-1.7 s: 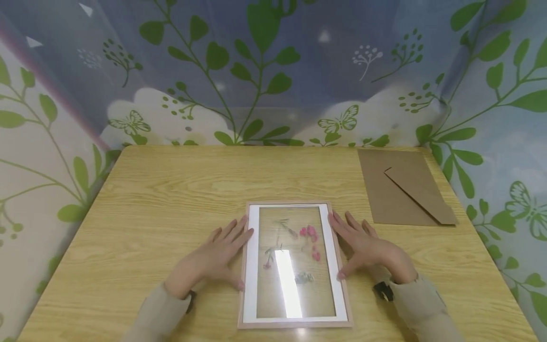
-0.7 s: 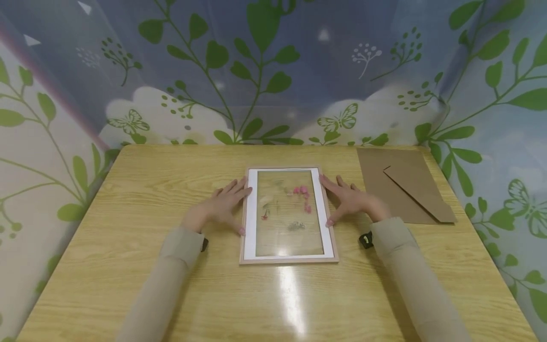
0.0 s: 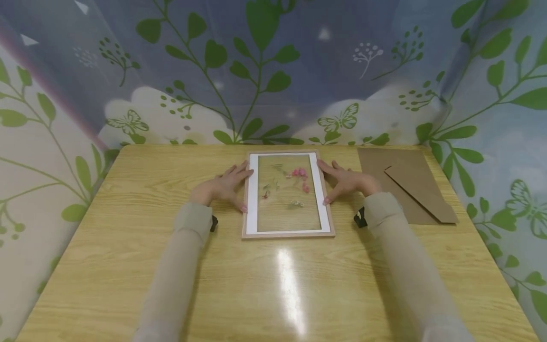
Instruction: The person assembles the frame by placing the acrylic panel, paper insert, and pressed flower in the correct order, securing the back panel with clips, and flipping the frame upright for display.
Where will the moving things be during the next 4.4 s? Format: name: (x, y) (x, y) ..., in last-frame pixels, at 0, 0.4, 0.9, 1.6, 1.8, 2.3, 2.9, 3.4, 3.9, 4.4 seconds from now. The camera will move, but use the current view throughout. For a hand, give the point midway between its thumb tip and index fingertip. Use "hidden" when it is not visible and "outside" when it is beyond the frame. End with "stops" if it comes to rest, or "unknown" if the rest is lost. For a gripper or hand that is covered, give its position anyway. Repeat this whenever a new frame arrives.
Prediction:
brown back panel with stand: (403, 184) (403, 184) (403, 184) (403, 184) (403, 184) (403, 184) (399, 184) (400, 184) (390, 184) (341, 182)

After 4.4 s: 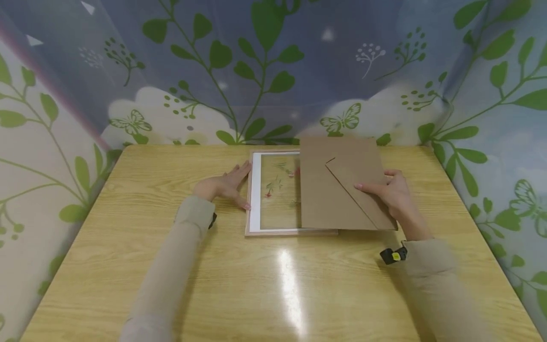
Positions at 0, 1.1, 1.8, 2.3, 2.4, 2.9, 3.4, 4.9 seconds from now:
brown back panel with stand: (344, 181) (289, 187) stops
right hand: (366, 176) (312, 177) (311, 183) (306, 187) (306, 187) (305, 188) (306, 187) (323, 185)

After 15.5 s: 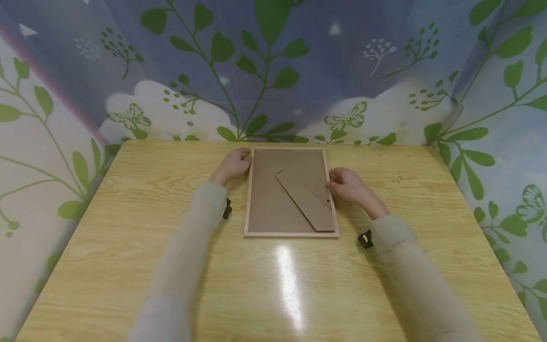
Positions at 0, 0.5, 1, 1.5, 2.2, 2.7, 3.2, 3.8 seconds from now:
right hand: (325, 177) (321, 165) stops

